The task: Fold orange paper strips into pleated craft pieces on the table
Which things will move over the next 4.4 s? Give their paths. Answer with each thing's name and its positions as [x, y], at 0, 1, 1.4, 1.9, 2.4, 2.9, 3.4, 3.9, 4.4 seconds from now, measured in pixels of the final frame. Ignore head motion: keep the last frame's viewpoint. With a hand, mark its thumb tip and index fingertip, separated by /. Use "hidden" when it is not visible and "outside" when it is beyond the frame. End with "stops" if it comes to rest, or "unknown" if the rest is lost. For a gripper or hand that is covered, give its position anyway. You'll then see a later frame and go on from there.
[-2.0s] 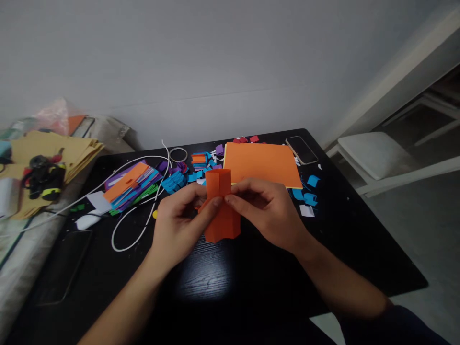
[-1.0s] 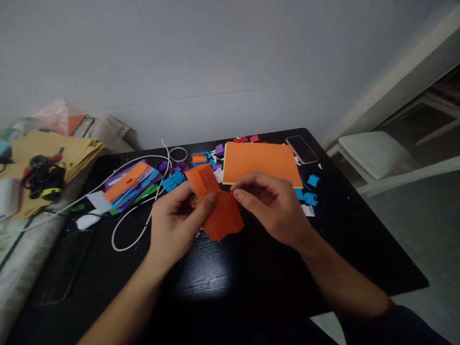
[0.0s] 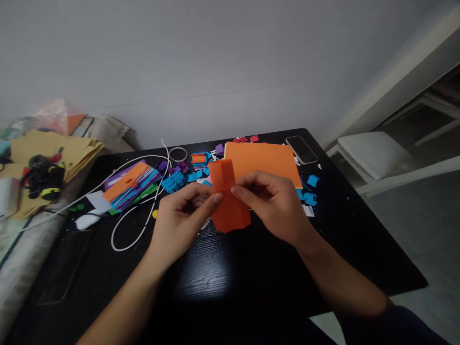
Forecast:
folded orange paper strip: [227, 196] [232, 197] [229, 195] [242, 234] [242, 235] [242, 236] [242, 237] [244, 240] [242, 228]
left hand: [222, 196]/[220, 200] [221, 197]/[223, 196] [224, 196]/[217, 191] [237, 232]/[237, 223] [236, 231]/[235, 226] [237, 233]/[241, 231] [240, 237]/[238, 228] [239, 237]/[238, 243] [243, 237]/[239, 236]
right hand: [228, 190]/[232, 193] [224, 192]/[227, 194] [223, 197]/[231, 185] [239, 236]/[239, 220] [245, 231]/[245, 225] [253, 227]/[245, 226] [243, 236]/[242, 232] [249, 221]/[250, 216] [243, 235]/[245, 224]

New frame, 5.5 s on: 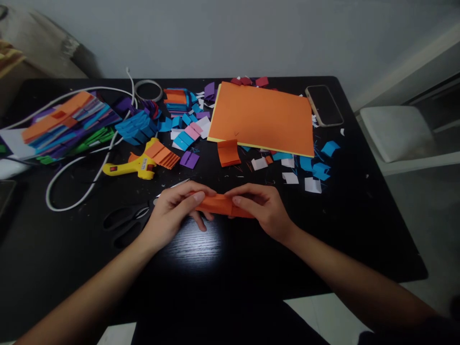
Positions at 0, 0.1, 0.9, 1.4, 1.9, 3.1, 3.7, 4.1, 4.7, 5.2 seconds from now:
folded orange paper strip: [221, 205] [220, 210] [222, 205] [221, 220] [221, 214] [223, 211] [221, 217] [219, 210] [221, 213] [219, 221]
left hand: [206, 194]/[216, 195] [212, 197]/[214, 201] [219, 207]/[219, 205] [212, 204]/[222, 207] [218, 207]/[217, 195] [220, 207]/[220, 202] [215, 202]/[219, 211] [217, 206]/[218, 208] [219, 206]/[219, 205] [217, 205]/[221, 205]
right hand: [229, 200]/[225, 198] [223, 207]/[224, 203] [221, 211]/[225, 203] [231, 202]/[225, 201] [222, 210]/[226, 195] [225, 208]/[222, 206] [223, 209]/[222, 203] [221, 211]/[226, 205] stops

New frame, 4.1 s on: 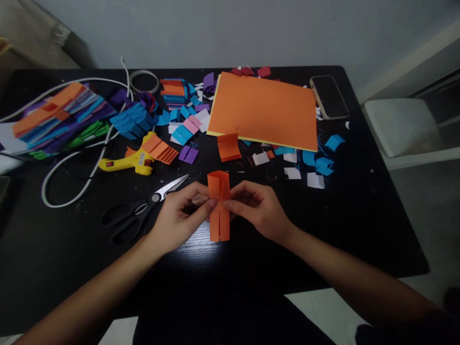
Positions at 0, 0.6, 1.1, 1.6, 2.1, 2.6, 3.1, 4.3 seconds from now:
folded orange paper strip: [219, 206] [221, 209] [219, 217] [218, 224] [215, 225] [219, 211] stops
left hand: [217, 202]/[218, 204] [219, 203]/[219, 201] [217, 201]/[221, 201] [224, 208]/[220, 213] [213, 193]/[210, 199] [206, 193]/[215, 186] [217, 197]/[217, 197] [218, 202]/[219, 200]
right hand: [221, 207]/[226, 201] [220, 211]/[229, 203] [223, 208]/[226, 202] [216, 225]/[223, 216] [213, 228]/[221, 223] [218, 211]/[224, 206] [226, 200]/[225, 195] [223, 202]/[222, 198]

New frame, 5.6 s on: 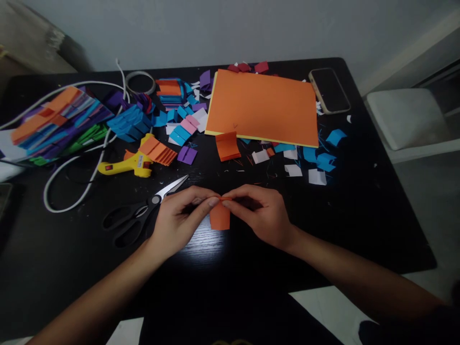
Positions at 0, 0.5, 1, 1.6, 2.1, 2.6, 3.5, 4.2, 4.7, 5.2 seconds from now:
folded orange paper strip: [219, 214] [221, 215] [221, 212] [217, 201] [219, 201] [218, 202] [217, 199] [215, 207] [221, 205] [222, 208]
left hand: [216, 200]/[218, 200] [217, 199]/[219, 199] [217, 200]/[220, 197] [215, 199]/[220, 193] [212, 196]/[215, 192] [212, 196]/[215, 195] [209, 193]/[210, 195] [216, 199]/[217, 200] stops
right hand: [222, 204]/[221, 200] [222, 204]/[222, 200] [223, 200]/[224, 199] [224, 200]/[224, 195] [224, 197]/[227, 194] [223, 198]/[226, 197] [220, 202]/[224, 195] [222, 204]/[221, 197] [224, 198]/[227, 191] [223, 201]/[224, 194]

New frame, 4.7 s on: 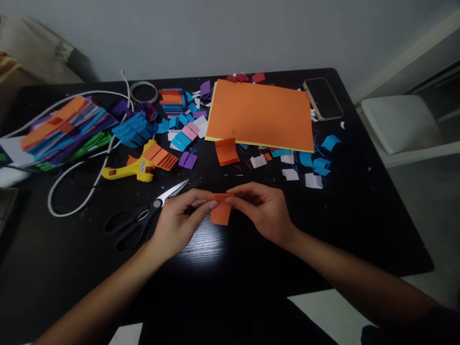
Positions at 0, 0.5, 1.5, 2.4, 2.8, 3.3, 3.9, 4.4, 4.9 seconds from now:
folded orange paper strip: [221, 209] [221, 211] [221, 213] [222, 206] [221, 200] [219, 185] [209, 196] [210, 193] [220, 184]
black-handled scissors: [147, 213] [147, 213] [147, 213] [147, 213] [147, 213] [147, 213] [150, 210] [148, 213] [162, 208]
left hand: [216, 203]/[216, 202] [215, 203]/[218, 203] [211, 199]/[218, 195] [210, 197]/[214, 196] [209, 198]/[213, 198] [212, 192]/[212, 196] [130, 238]/[126, 228] [134, 238]/[129, 232] unknown
right hand: [224, 202]/[226, 194] [223, 204]/[224, 198] [223, 203]/[222, 195] [229, 199]/[224, 191] [229, 200]/[224, 192] [224, 205]/[232, 191] [226, 200]/[230, 193] [223, 201]/[214, 201] [225, 205]/[233, 184]

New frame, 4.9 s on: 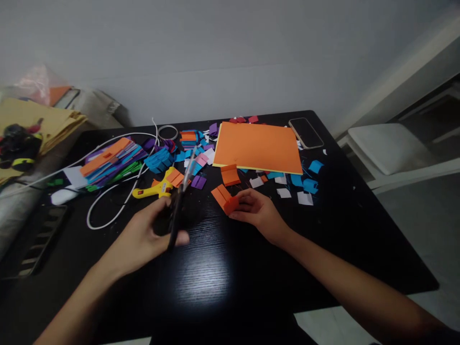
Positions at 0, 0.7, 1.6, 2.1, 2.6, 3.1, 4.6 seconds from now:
folded orange paper strip: [225, 200] [239, 186] [231, 192] [230, 191] [235, 188] [230, 192] [227, 193]
black-handled scissors: [177, 223] [195, 216] [199, 221] [196, 220] [193, 218] [192, 217] [196, 223]
right hand: [230, 217]/[235, 200] [240, 197]/[248, 186] [236, 204]/[243, 193] [236, 206]/[241, 193] [240, 201]/[248, 194] [238, 202]/[246, 198] [237, 210]/[246, 196]

